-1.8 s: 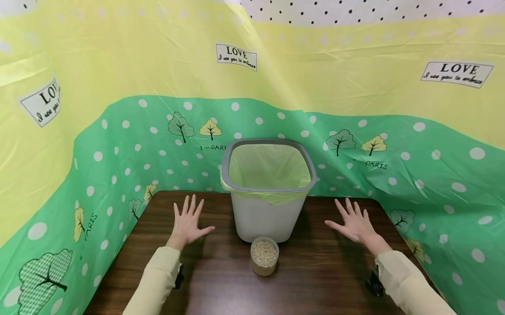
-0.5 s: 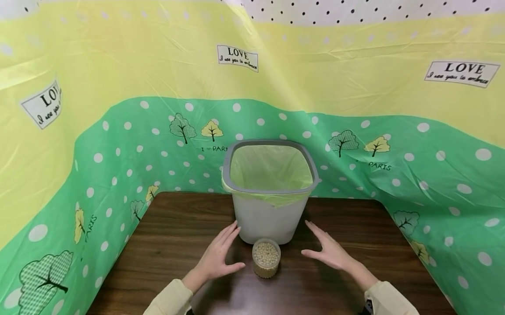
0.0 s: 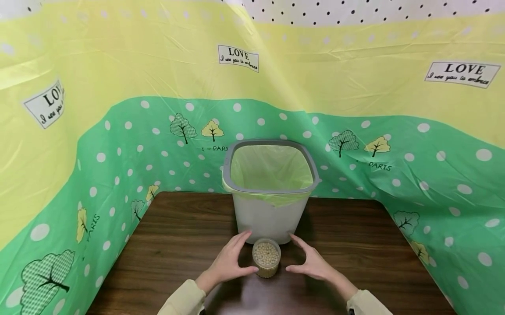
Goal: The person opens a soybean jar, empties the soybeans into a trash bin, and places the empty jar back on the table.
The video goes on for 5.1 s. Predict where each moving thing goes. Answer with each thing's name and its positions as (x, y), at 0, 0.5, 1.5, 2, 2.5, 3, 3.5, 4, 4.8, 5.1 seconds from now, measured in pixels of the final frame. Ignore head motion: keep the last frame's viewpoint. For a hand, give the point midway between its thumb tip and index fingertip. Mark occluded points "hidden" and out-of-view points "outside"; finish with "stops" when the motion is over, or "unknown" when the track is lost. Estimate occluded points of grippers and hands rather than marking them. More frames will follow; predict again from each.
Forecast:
clear plastic jar: (267, 261) (266, 261) (268, 258) (274, 244) (279, 240) (281, 246) (280, 248) (280, 247) (282, 242) (284, 238)
round translucent jar lid: (267, 253) (266, 253) (267, 253) (270, 235) (274, 226) (274, 235) (273, 237) (273, 235) (276, 231) (279, 224)
left hand: (262, 251) (271, 253) (275, 254) (274, 236) (274, 229) (281, 235) (280, 237) (279, 236) (275, 231) (274, 226)
right hand: (296, 251) (285, 259) (275, 259) (283, 241) (289, 232) (291, 240) (289, 243) (289, 239) (291, 235) (295, 230)

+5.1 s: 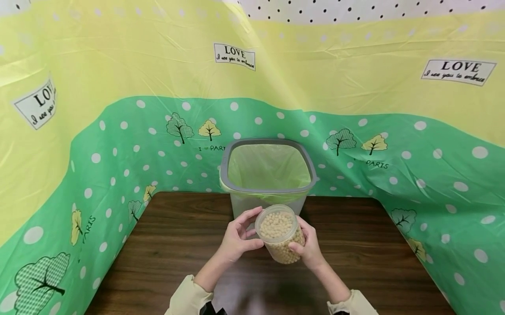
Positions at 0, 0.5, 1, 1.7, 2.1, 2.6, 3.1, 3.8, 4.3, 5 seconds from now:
round translucent jar lid: (276, 224) (278, 224) (280, 225) (279, 222) (278, 226) (279, 217) (275, 218) (274, 222) (272, 221) (264, 212)
left hand: (271, 225) (274, 225) (273, 225) (275, 225) (277, 225) (274, 220) (273, 218) (273, 221) (271, 218) (266, 213)

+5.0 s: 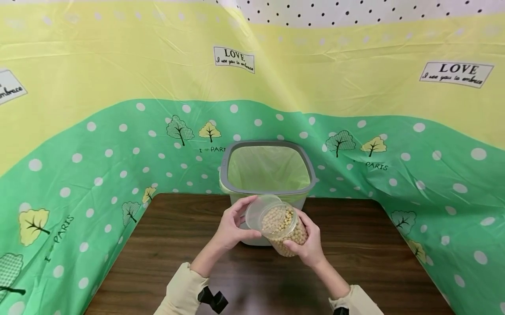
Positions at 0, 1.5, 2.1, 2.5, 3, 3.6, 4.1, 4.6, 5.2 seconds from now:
clear plastic jar: (284, 231) (296, 229) (303, 229) (306, 226) (315, 215) (322, 194) (325, 170) (318, 160) (313, 160)
round translucent jar lid: (264, 214) (216, 244) (216, 257) stops
left hand: (266, 215) (221, 244) (221, 260) (220, 261) (217, 197) (238, 177) stops
right hand: (293, 224) (307, 223) (315, 224) (319, 221) (327, 210) (335, 190) (335, 168) (327, 160) (321, 160)

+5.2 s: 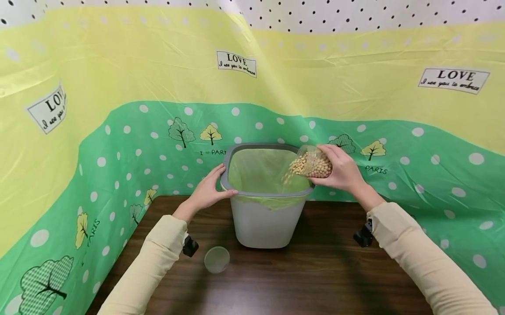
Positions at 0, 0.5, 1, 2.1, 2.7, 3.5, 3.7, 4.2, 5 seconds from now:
clear plastic jar: (313, 163) (312, 163) (311, 160) (314, 159) (314, 156) (309, 156) (306, 157) (300, 157) (324, 148)
right hand: (322, 163) (321, 163) (320, 160) (322, 160) (321, 157) (319, 159) (317, 160) (309, 162) (334, 148)

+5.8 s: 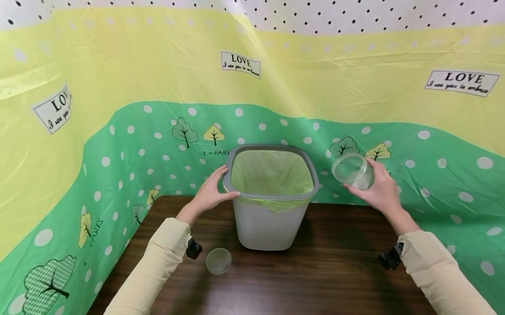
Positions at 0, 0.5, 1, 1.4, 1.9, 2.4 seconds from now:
clear plastic jar: (353, 172) (343, 209) (331, 236) (329, 245) (332, 251) (332, 252)
right hand: (366, 173) (355, 208) (344, 233) (342, 243) (344, 252) (345, 254)

